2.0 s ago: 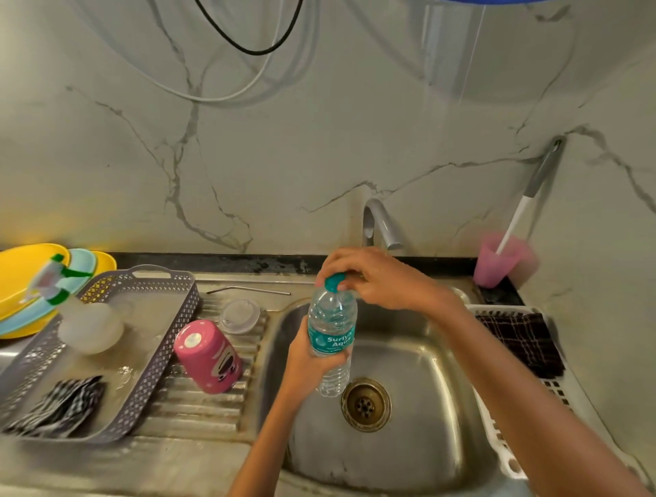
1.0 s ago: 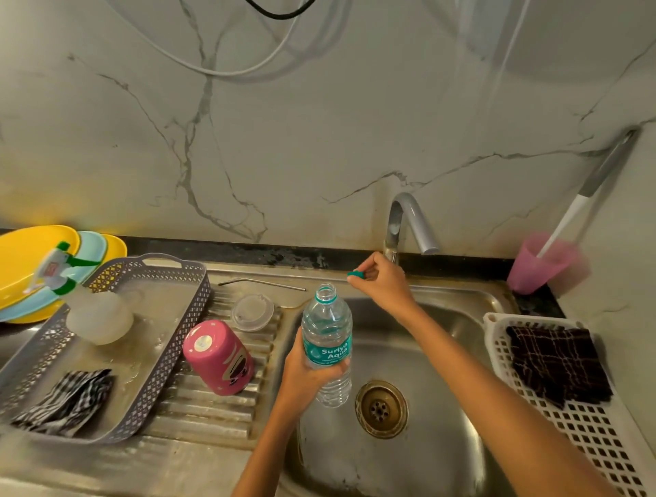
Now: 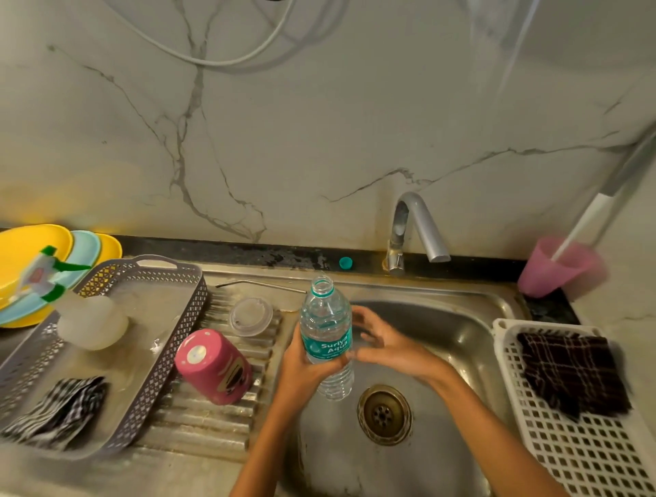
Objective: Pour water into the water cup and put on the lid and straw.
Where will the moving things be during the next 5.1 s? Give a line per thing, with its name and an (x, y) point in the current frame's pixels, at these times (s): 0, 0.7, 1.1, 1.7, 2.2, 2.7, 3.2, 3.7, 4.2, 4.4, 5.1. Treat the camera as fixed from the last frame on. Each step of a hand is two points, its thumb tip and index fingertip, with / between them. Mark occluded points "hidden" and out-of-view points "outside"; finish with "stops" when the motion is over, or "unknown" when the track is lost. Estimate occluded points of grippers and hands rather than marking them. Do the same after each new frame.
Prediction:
clear plastic water bottle with teal label: (328, 341) (373, 391) (384, 401) (435, 385) (470, 345) (476, 322) (480, 320) (483, 314) (490, 308) (491, 306) (497, 301)
pink steel tumbler: (214, 367) (214, 367) (213, 368) (311, 365) (347, 382) (353, 396) (356, 398) (357, 400) (363, 397) stops
left hand: (351, 359)/(324, 316) (349, 438)/(335, 345) (229, 377)/(230, 335) (318, 414)/(303, 336) (364, 434)/(336, 340) (365, 446)/(343, 366) (368, 447)/(352, 371) (371, 449)/(353, 373) (377, 444)/(359, 369) (380, 446)/(360, 371) (382, 445)/(364, 373)
right hand: (342, 355)/(337, 311) (347, 402)/(365, 351) (358, 406)/(378, 360) (402, 394)/(423, 341) (429, 372)/(436, 308) (436, 358)/(432, 298) (453, 367)/(433, 306) (459, 363)/(435, 306) (465, 358)/(437, 303) (469, 356)/(438, 300) (477, 350)/(443, 296)

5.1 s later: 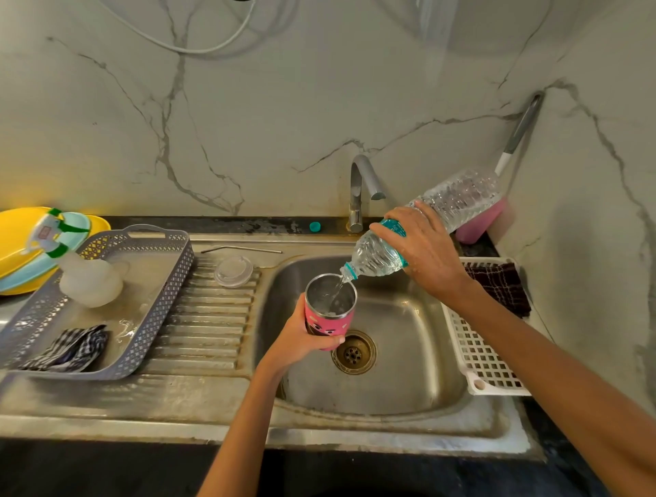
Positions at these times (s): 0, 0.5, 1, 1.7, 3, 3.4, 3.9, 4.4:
clear plastic water bottle with teal label: (420, 224) (418, 225) (418, 225) (416, 230) (355, 291) (349, 294) (344, 293) (333, 294)
pink steel tumbler: (330, 309) (328, 312) (327, 312) (326, 315) (247, 302) (211, 298) stops
left hand: (343, 343)/(327, 294) (341, 346)/(324, 296) (340, 346)/(324, 296) (342, 350)/(323, 300) (273, 333)/(242, 292) (240, 318)/(204, 288) (237, 313)/(193, 287) (311, 344)/(271, 303)
right hand: (410, 266)/(381, 224) (410, 267)/(379, 227) (410, 266)/(379, 226) (407, 268)/(376, 226) (336, 298)/(354, 256) (328, 301)/(349, 263) (322, 299)/(344, 261) (308, 298)/(330, 259)

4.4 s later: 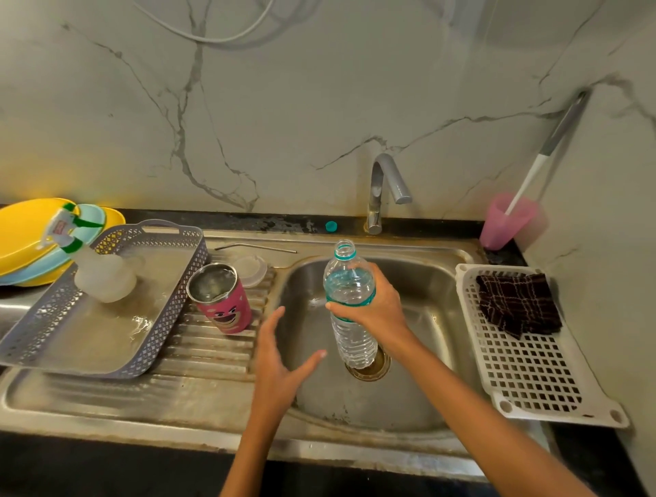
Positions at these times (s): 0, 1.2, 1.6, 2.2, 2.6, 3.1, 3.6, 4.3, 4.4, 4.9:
clear plastic water bottle with teal label: (352, 303) (313, 261) (317, 264) (347, 302) (363, 316) (365, 313) (360, 308) (333, 231) (330, 216) (330, 181)
teal bottle cap: (331, 225) (328, 225) (325, 206) (355, 239) (381, 256) (385, 256) (379, 244) (336, 166) (328, 156) (329, 127)
left hand: (327, 354)/(286, 309) (335, 283)/(306, 260) (339, 286)/(309, 263) (370, 332)/(338, 294) (382, 344)/(351, 301) (383, 342)/(351, 297) (379, 338)/(348, 298) (360, 254)/(326, 225) (355, 237)/(325, 212) (344, 203)/(322, 176)
right hand: (326, 306)/(349, 266) (339, 231)/(324, 218) (324, 212)/(326, 206) (356, 242)/(341, 227) (369, 262)/(373, 238) (363, 250)/(372, 235) (356, 241)/(377, 234) (326, 268)/(338, 234) (325, 247)/(337, 217) (324, 212)/(339, 188)

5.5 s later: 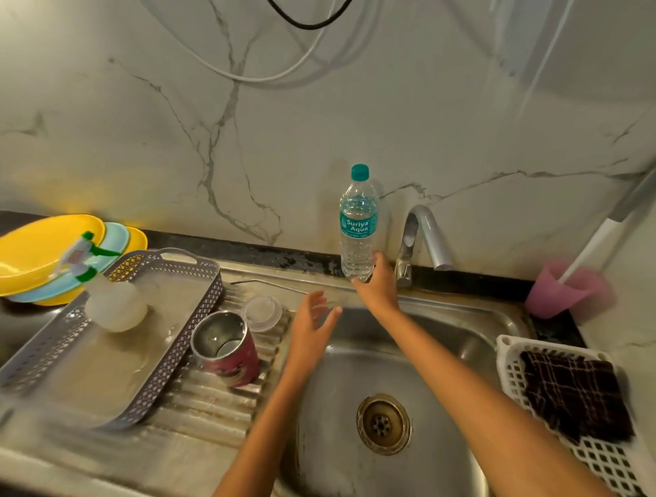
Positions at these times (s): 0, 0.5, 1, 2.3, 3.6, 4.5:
pink steel tumbler: (226, 348) (226, 348) (228, 342) (365, 389) (400, 412) (394, 413)
clear round tumbler lid: (261, 313) (261, 313) (260, 312) (381, 376) (413, 406) (403, 394)
left hand: (340, 309)/(325, 291) (248, 385)/(229, 400) (262, 356)/(207, 333) (394, 426)/(359, 362) (427, 459)/(397, 384) (421, 449)/(397, 392)
right hand: (355, 279)/(371, 254) (295, 332)/(297, 309) (262, 336)/(261, 290) (377, 420)/(368, 334) (378, 441)/(428, 367) (367, 424)/(415, 363)

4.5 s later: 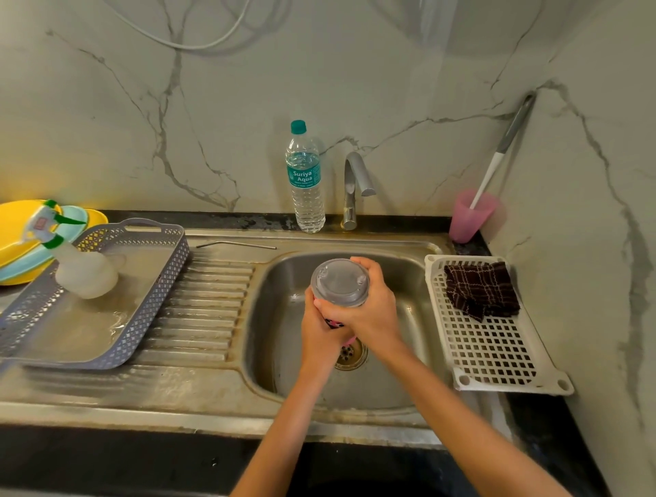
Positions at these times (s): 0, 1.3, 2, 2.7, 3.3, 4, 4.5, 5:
pink steel tumbler: (338, 303) (304, 293) (248, 275) (196, 239) (209, 246) (281, 282) (292, 284) (283, 287)
clear round tumbler lid: (340, 282) (303, 274) (250, 261) (198, 231) (210, 238) (285, 269) (296, 271) (284, 267)
bent metal straw: (237, 244) (237, 244) (237, 244) (235, 235) (236, 221) (307, 183) (292, 228) (283, 233)
left hand: (361, 328)/(338, 286) (333, 321)/(300, 272) (282, 292)/(243, 259) (230, 256)/(193, 229) (239, 264)/(207, 237) (306, 307)/(279, 268) (316, 309)/(289, 268) (310, 305)/(276, 264)
right hand: (314, 305)/(348, 260) (285, 306)/(304, 248) (266, 233)/(264, 235) (239, 238)/(239, 240) (254, 236)/(253, 232) (295, 206)/(299, 192) (292, 235)/(289, 224) (317, 300)/(306, 263)

